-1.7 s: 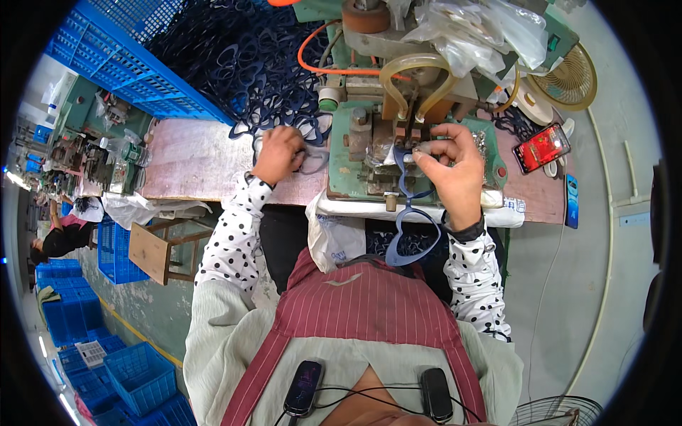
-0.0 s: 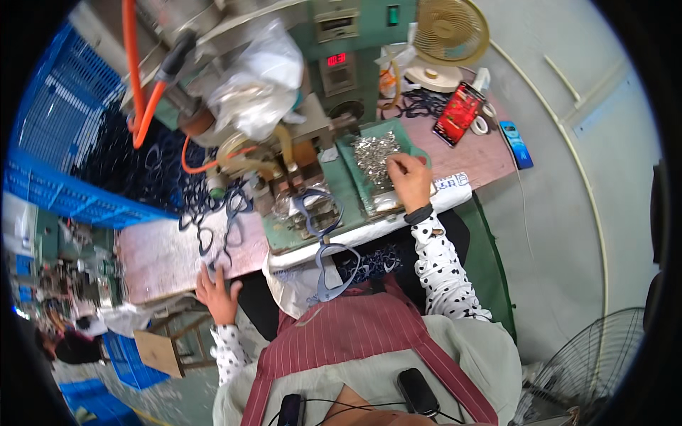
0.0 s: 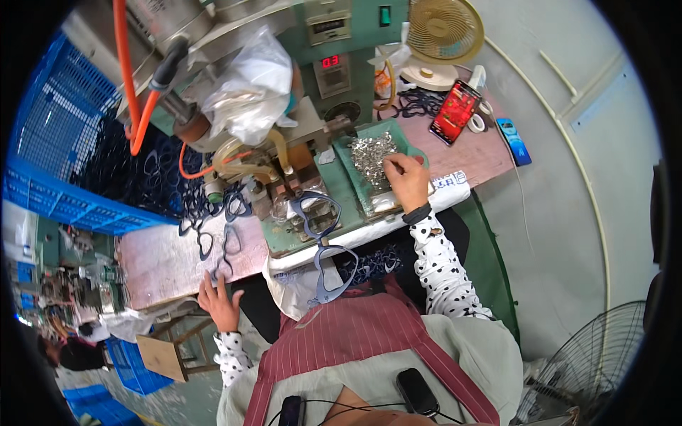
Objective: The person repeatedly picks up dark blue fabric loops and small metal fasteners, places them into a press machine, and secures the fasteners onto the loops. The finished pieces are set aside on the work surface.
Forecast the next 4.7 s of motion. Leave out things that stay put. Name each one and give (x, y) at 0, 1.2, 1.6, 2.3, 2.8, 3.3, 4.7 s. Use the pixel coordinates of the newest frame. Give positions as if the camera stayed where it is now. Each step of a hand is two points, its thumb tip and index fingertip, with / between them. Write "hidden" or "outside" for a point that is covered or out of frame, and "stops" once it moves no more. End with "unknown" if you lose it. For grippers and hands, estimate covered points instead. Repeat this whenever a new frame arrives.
dark blue heart-shaped glasses frame: (323, 244) (347, 234) hidden hidden hidden hidden hidden
dark blue heart-shaped glasses frame: (225, 253) (225, 208) (336, 235) (330, 240) (330, 240) (330, 240) hidden
dark blue heart-shaped glasses frame: hidden hidden hidden hidden hidden (210, 202) (350, 230)
left hand: (234, 286)/(221, 274) (231, 210)/(229, 200) (340, 246)/(351, 230) (303, 242)/(302, 226) (243, 211)/(246, 205) (215, 206)/(214, 203) (339, 244)/(346, 227)
right hand: (388, 162)/(388, 159) (311, 186)/(322, 158) (372, 151)/(381, 128) (397, 158)/(399, 155) (394, 162)/(396, 157) (354, 171)/(349, 163) (394, 163)/(400, 159)

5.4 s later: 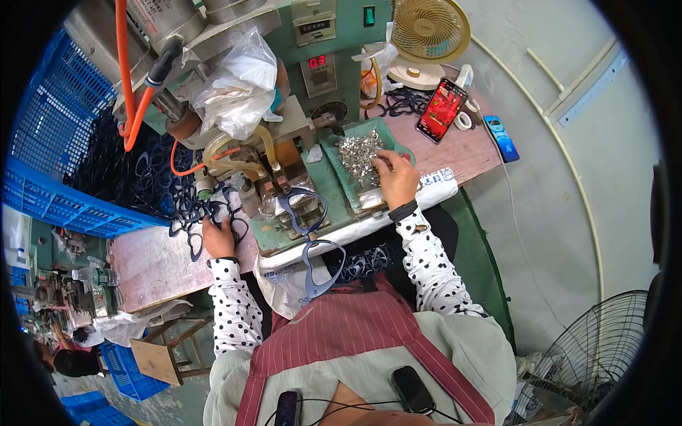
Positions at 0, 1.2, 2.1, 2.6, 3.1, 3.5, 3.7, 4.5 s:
dark blue heart-shaped glasses frame: (311, 240) (363, 282) hidden hidden hidden hidden hidden hidden
dark blue heart-shaped glasses frame: (216, 211) (308, 255) (327, 232) (327, 230) (327, 230) (327, 230) (322, 232) hidden
dark blue heart-shaped glasses frame: hidden (229, 218) (229, 218) (229, 218) (221, 209) (223, 201) (228, 213) (326, 232)
left hand: (226, 217)/(207, 217) (320, 268)/(330, 253) (324, 245)/(334, 226) (250, 250)/(245, 240) (226, 201)/(222, 202) (224, 197)/(225, 195) (228, 210)/(224, 199) (323, 245)/(325, 226)
right hand: (375, 161)/(378, 157) (288, 184)/(301, 153) (376, 163)/(380, 159) (382, 157)/(383, 152) (343, 161)/(339, 153) (306, 186)/(309, 165) (297, 185)/(306, 157) (351, 163)/(350, 140)

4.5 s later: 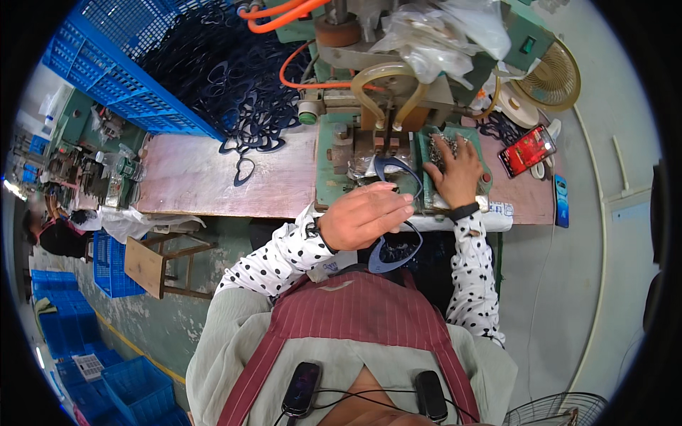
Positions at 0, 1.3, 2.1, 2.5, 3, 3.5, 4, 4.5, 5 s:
dark blue heart-shaped glasses frame: hidden hidden (383, 214) (395, 212) (396, 211) (396, 211) (396, 211) (396, 211) hidden
dark blue heart-shaped glasses frame: hidden hidden hidden hidden hidden hidden (257, 112) (302, 147) (345, 195)
left hand: (394, 225)/(410, 209) (265, 150)/(268, 139) (378, 219)/(397, 206) (396, 226)/(412, 210) (324, 173)/(329, 162) (267, 158)/(278, 151) (264, 118)/(274, 121) (309, 146)/(312, 134) (356, 181)/(370, 168)
right hand: (435, 159)/(444, 139) (448, 156)/(450, 152) (397, 152)/(417, 129) (465, 173)/(475, 161) (467, 167)/(466, 162) (467, 168)/(469, 160) (439, 161)/(438, 150) (390, 154)/(413, 130) (394, 155)/(419, 129)

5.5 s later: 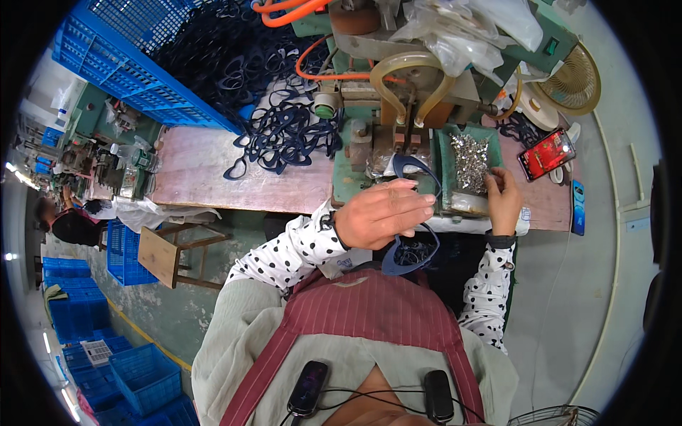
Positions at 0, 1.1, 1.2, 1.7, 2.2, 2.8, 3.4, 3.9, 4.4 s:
dark blue heart-shaped glasses frame: (411, 214) (430, 223) (430, 223) (430, 223) hidden hidden hidden hidden hidden
dark blue heart-shaped glasses frame: hidden (243, 128) (239, 121) (392, 209) (329, 128) (416, 214) stops
left hand: (412, 231)/(429, 211) (260, 134)/(259, 130) (263, 129)/(263, 124) (410, 218)/(432, 205) (342, 133)/(356, 113) (416, 229)/(437, 214) (386, 230)/(391, 195) (312, 131)/(321, 123) (296, 164)/(309, 156)
right hand: (486, 175)/(492, 168) (479, 169)/(482, 164) (477, 167)/(480, 162) (422, 162)/(425, 148) (409, 155)/(433, 131) (478, 156)/(493, 145) (484, 164)/(484, 163) (491, 166)/(494, 162) (468, 159)/(468, 150)

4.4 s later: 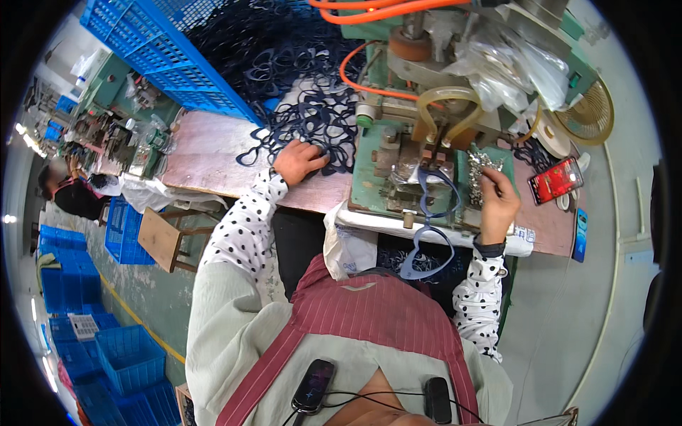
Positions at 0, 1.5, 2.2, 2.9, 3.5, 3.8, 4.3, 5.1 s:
dark blue heart-shaped glasses frame: (314, 155) (419, 213) (415, 216) (407, 220) (407, 220) (418, 229) hidden hidden
dark blue heart-shaped glasses frame: hidden hidden hidden hidden (390, 194) (403, 213) (415, 216) (432, 221)
left hand: (313, 164)/(328, 157) (417, 228)/(433, 214) (413, 231)/(428, 214) (318, 131)/(319, 125) (398, 209)/(413, 199) (411, 230)/(430, 216) (409, 233)/(435, 228) (301, 130)/(311, 121)
right hand: (482, 177)/(483, 169) (469, 158)/(484, 145) (474, 184)/(480, 182) (476, 183)/(478, 179) (434, 173)/(438, 158) (417, 169)/(436, 149) (480, 172)/(491, 162) (475, 182)/(478, 178)

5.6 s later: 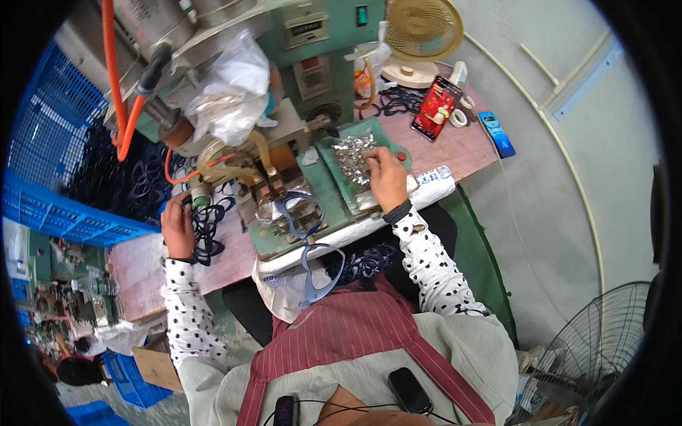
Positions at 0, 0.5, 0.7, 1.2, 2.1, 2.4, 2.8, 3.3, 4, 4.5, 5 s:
dark blue heart-shaped glasses frame: (183, 202) (304, 238) (307, 240) (327, 236) (329, 233) (329, 233) (329, 233) (329, 233) hidden hidden hidden
dark blue heart-shaped glasses frame: hidden hidden hidden hidden hidden hidden hidden (168, 220) (180, 188) (325, 236) (323, 237)
dark blue heart-shaped glasses frame: hidden hidden hidden hidden hidden hidden hidden (171, 210) (241, 148) (352, 225) (348, 227)
dark blue heart-shaped glasses frame: hidden (257, 258) (256, 258) (257, 259) (257, 259) (257, 259) (237, 242) hidden hidden hidden hidden
left hand: (192, 210)/(189, 195) (319, 243)/(324, 226) (327, 248)/(328, 227) (328, 251)/(347, 233) (234, 273)/(234, 262) (233, 260)/(234, 252) (221, 247)/(225, 241) (178, 214)/(176, 219) (212, 203)/(203, 187) (324, 247)/(324, 244) (323, 249)/(323, 246)
right hand: (369, 160)/(371, 157) (312, 190)/(309, 175) (305, 191)/(309, 165) (360, 151)/(367, 130) (387, 155)/(387, 150) (383, 155)/(384, 149) (364, 158)/(361, 151) (303, 187)/(307, 164) (295, 186)/(306, 153) (363, 146)/(370, 130) (376, 167)/(379, 153)

